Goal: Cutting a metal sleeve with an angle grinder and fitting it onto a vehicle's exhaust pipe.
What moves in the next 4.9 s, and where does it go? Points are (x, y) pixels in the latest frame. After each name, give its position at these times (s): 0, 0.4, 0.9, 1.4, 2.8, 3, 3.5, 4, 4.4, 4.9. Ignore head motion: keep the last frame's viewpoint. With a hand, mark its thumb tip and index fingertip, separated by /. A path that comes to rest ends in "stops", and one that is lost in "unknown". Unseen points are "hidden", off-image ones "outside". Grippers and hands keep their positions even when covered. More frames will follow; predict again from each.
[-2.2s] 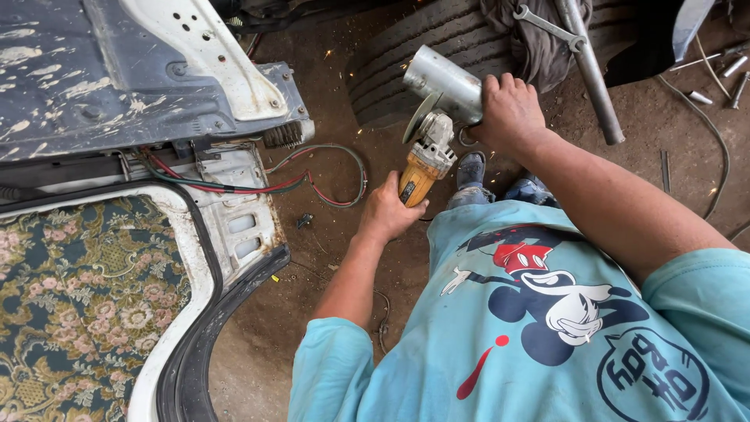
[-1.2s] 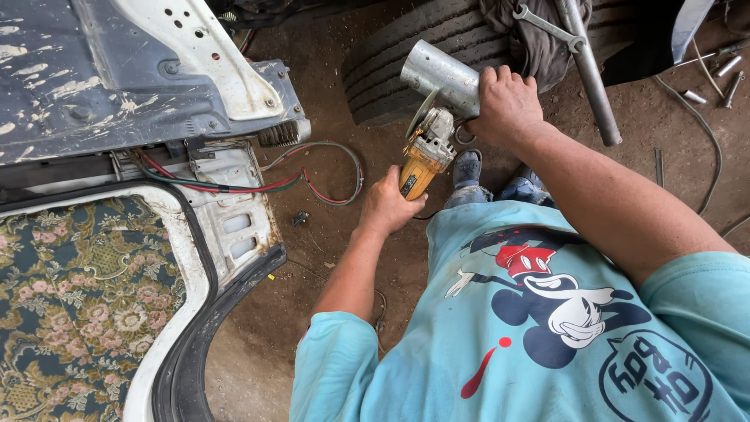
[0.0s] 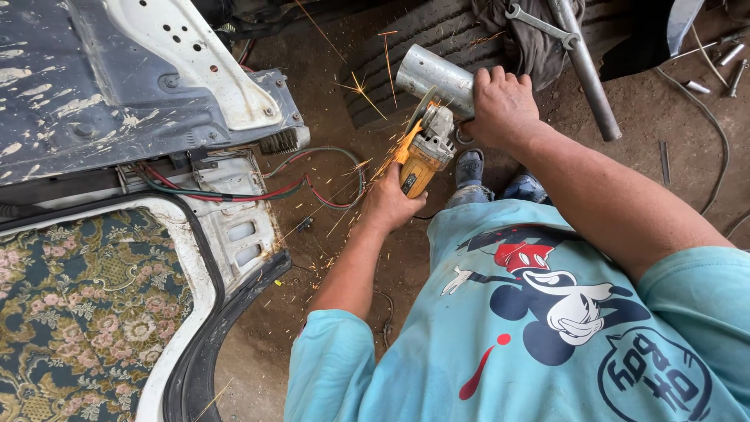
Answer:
yellow angle grinder: (427, 149) (427, 150) (429, 146) (429, 147) (429, 142) (412, 160) (421, 160) (425, 154) stops
left hand: (424, 196)/(399, 166) (424, 197)/(397, 162) (428, 194)/(402, 164) (427, 195)/(403, 167) (429, 194)/(404, 170) (424, 203)/(398, 183) (423, 207)/(400, 186) (423, 200)/(401, 178) (424, 196)/(401, 172) (422, 197)/(401, 169)

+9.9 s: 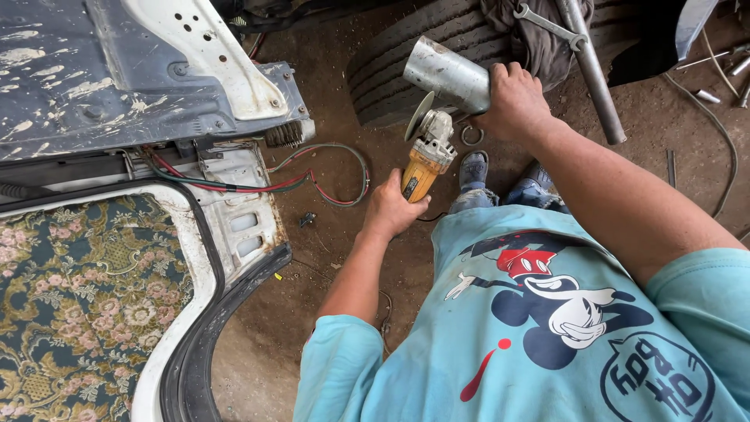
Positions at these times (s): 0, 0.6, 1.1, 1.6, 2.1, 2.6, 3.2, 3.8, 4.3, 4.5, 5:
yellow angle grinder: (429, 155) (433, 147) (432, 145) (434, 142) stops
left hand: (427, 199)/(405, 179) (429, 191)/(406, 171) (428, 189)/(406, 168) (428, 187)/(408, 161) (431, 186)/(409, 158) (434, 184)/(410, 149) (433, 184)/(410, 155) stops

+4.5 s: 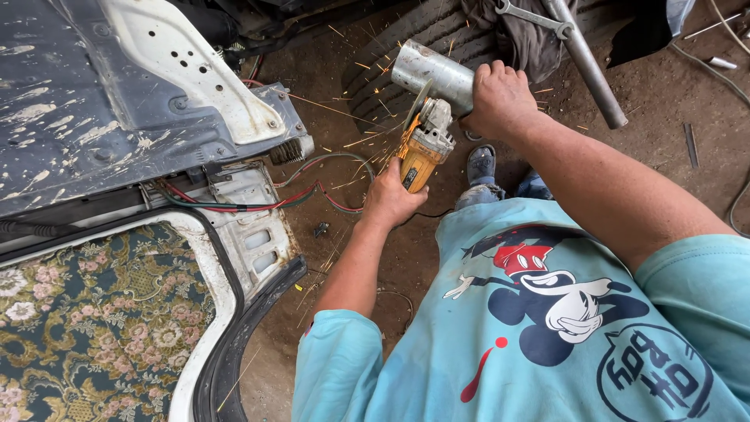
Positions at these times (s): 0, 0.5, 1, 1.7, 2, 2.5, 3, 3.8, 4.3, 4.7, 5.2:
yellow angle grinder: (428, 143) (428, 145) (430, 138) (428, 141) (428, 141) (428, 141) (407, 171) (427, 153) (428, 149) stops
left hand: (425, 190)/(402, 164) (426, 191)/(401, 163) (429, 184)/(404, 157) (427, 188)/(399, 160) (429, 189)/(403, 164) (429, 188)/(404, 163) (416, 214)/(391, 197) (427, 200)/(403, 178) (426, 195)/(406, 172) (428, 195)/(405, 165) (428, 194)/(403, 166)

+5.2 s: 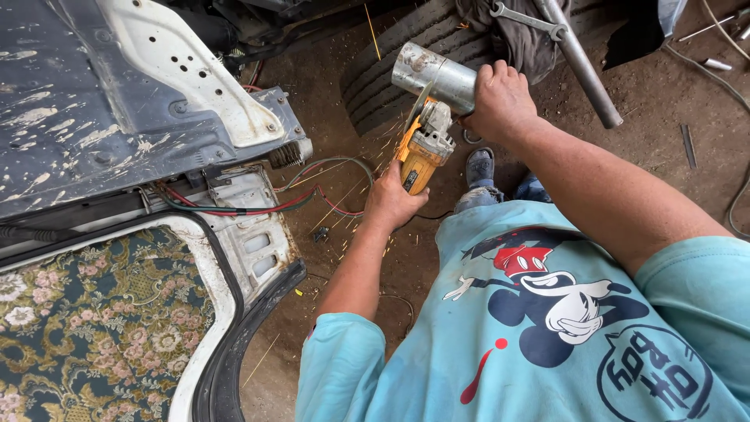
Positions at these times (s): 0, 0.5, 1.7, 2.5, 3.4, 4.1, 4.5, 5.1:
left hand: (426, 192)/(402, 164) (426, 192)/(402, 165) (428, 192)/(402, 167) (424, 202)/(399, 185) (425, 200)/(403, 180) (425, 197)/(400, 168) stops

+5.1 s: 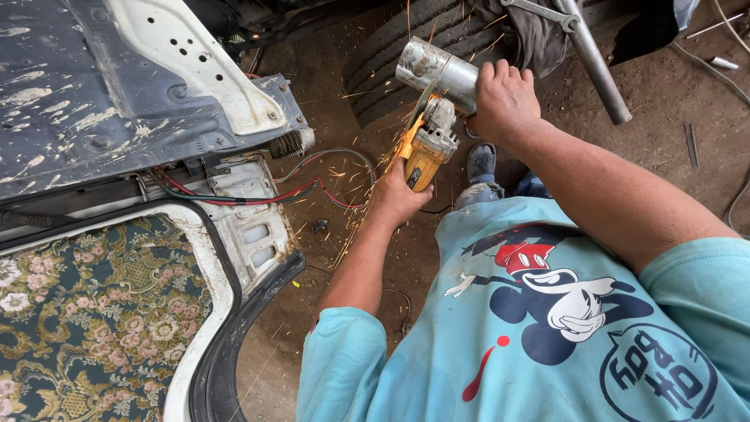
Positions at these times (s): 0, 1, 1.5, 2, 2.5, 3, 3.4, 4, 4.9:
yellow angle grinder: (431, 142) (433, 143) (430, 148) (428, 157) (434, 147) (437, 144) stops
left hand: (430, 190)/(405, 161) (431, 190)/(407, 165) (432, 195)/(406, 176) (432, 205)/(407, 186) (433, 194)/(410, 172) (433, 191)/(409, 164) (434, 191)/(409, 166) stops
right hand: (472, 126)/(493, 75) (474, 126)/(492, 75) (476, 119)/(490, 73) (478, 121)/(489, 58) (477, 124)/(497, 67) (478, 124)/(499, 72) stops

